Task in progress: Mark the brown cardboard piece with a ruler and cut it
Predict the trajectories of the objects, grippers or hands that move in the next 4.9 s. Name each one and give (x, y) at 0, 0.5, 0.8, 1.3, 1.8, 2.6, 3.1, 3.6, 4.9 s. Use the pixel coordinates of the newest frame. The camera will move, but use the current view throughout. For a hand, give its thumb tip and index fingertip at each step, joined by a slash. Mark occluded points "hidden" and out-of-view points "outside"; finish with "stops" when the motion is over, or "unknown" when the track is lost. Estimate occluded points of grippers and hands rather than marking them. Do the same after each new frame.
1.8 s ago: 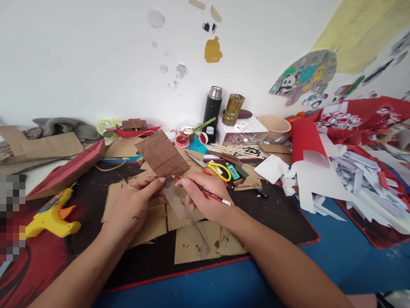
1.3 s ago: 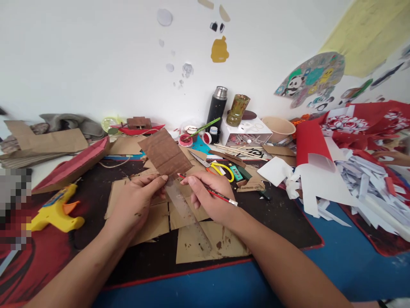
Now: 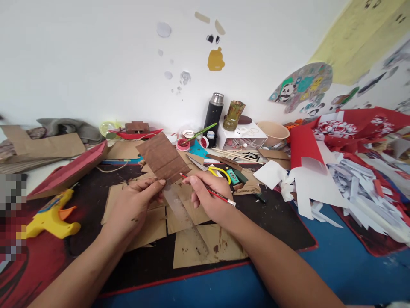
brown cardboard piece: (163, 158) (163, 158) (163, 159) (163, 158) (163, 158) (163, 158) (161, 158) (149, 152) (144, 147)
clear plastic ruler: (186, 220) (186, 220) (186, 220) (186, 220) (186, 221) (186, 220) (185, 219) (182, 208) (179, 192)
left hand: (171, 181)/(165, 188) (169, 182)/(165, 186) (170, 181)/(165, 186) (170, 181)/(165, 186) (169, 181)/(166, 186) (170, 181)/(163, 186) (171, 180)/(162, 187) (158, 174)/(154, 180) (153, 167)/(154, 176)
right hand: (189, 177)/(181, 184) (188, 176)/(181, 184) (188, 177)/(181, 184) (188, 176)/(181, 184) (189, 176)/(181, 183) (189, 175)/(182, 183) (193, 174)/(184, 180) (186, 177)/(182, 185) (182, 183)/(182, 192)

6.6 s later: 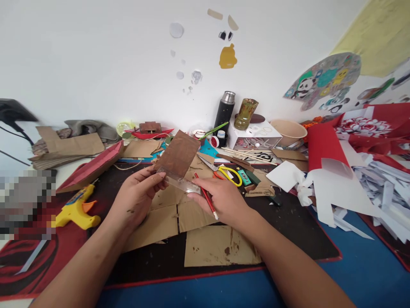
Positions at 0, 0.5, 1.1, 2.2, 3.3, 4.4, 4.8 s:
left hand: (169, 174)/(166, 170) (170, 174)/(167, 171) (162, 166)/(164, 166) (172, 174)/(168, 172) (170, 171)/(165, 169) (174, 176)/(171, 167) (176, 178)/(172, 168)
right hand: (187, 196)/(191, 191) (186, 196)/(189, 188) (187, 195)/(190, 187) (189, 194)/(192, 189) (190, 190)/(192, 187) (195, 185)/(195, 190) (196, 186)/(197, 193)

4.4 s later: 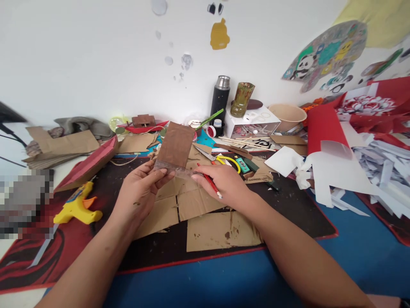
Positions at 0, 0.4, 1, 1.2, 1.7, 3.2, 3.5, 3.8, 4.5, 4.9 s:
right hand: (193, 175)/(193, 180) (193, 176)/(196, 183) (192, 176)/(196, 183) (192, 176)/(196, 183) (193, 173)/(192, 176) (192, 179)/(196, 171) (192, 180)/(196, 172) (192, 180)/(198, 174) stops

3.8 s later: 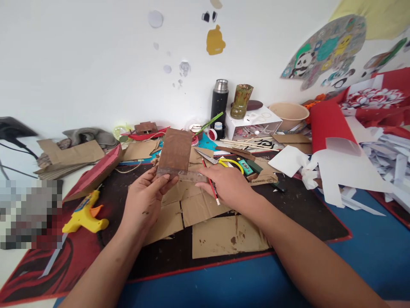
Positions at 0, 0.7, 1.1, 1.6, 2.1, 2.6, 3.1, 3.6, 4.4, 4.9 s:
brown cardboard piece: (176, 152) (175, 153) (176, 153) (176, 153) (177, 152) (176, 151) (175, 150) (175, 151) (176, 152) (187, 155)
red pencil: (211, 182) (211, 183) (211, 182) (211, 182) (210, 183) (215, 179) (220, 180) (218, 178) (219, 178) (222, 181)
left hand: (174, 173)/(169, 167) (174, 173)/(168, 167) (173, 173)/(170, 169) (174, 172)/(170, 169) (175, 173)/(169, 169) (173, 172)/(168, 168) (173, 172)/(169, 167) (173, 172)/(167, 169) (175, 173)/(169, 169) (183, 177)/(179, 173)
right hand: (195, 185)/(201, 178) (195, 185)/(201, 179) (196, 185)/(201, 180) (196, 185)/(202, 180) (195, 186)/(201, 179) (198, 172)/(196, 168) (201, 170)/(194, 167) (199, 171)/(194, 168) (199, 169)/(195, 162) (203, 170)/(187, 178)

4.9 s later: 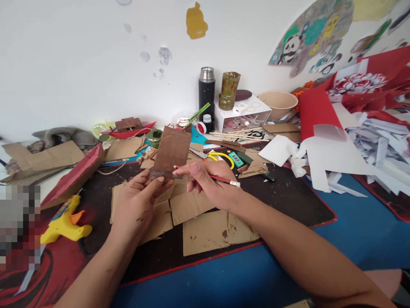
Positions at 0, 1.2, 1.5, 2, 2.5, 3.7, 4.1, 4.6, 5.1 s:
brown cardboard piece: (172, 151) (178, 152) stops
red pencil: (209, 176) (201, 179) stops
left hand: (168, 174)/(166, 170) (176, 178)/(173, 174) stops
right hand: (186, 166)/(172, 176) (176, 171)/(172, 181) (175, 172)/(172, 181) (174, 172)/(172, 181) (178, 171)/(174, 181) (178, 172)/(172, 181) (177, 173)/(173, 183) (176, 173)/(174, 184) (178, 172)/(171, 182)

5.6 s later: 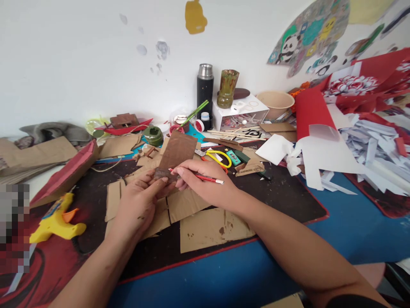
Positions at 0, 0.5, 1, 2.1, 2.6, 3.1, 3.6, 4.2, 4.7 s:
brown cardboard piece: (177, 151) (177, 152) (177, 152) (177, 152) (177, 152) (177, 152) (173, 151) (148, 140) (160, 147)
clear plastic ruler: (173, 178) (173, 178) (173, 179) (173, 178) (173, 178) (168, 177) (174, 177) (172, 166) (175, 175)
red pencil: (197, 175) (196, 176) (197, 176) (197, 176) (196, 177) (195, 179) (199, 172) (204, 167) (197, 182)
left hand: (174, 176)/(172, 172) (175, 176)/(173, 172) (175, 176)/(173, 172) (175, 176)/(172, 172) (175, 176)/(172, 173) (174, 176)/(172, 172) (170, 174)/(168, 170) (145, 164)/(142, 160) (151, 167)/(149, 163)
right hand: (175, 170)/(168, 178) (175, 171)/(169, 178) (176, 170)/(167, 176) (175, 170)/(169, 177) (176, 171)/(170, 178) (173, 173)/(170, 182) (177, 166)/(172, 172) (183, 163)/(182, 158) (177, 182)/(180, 175)

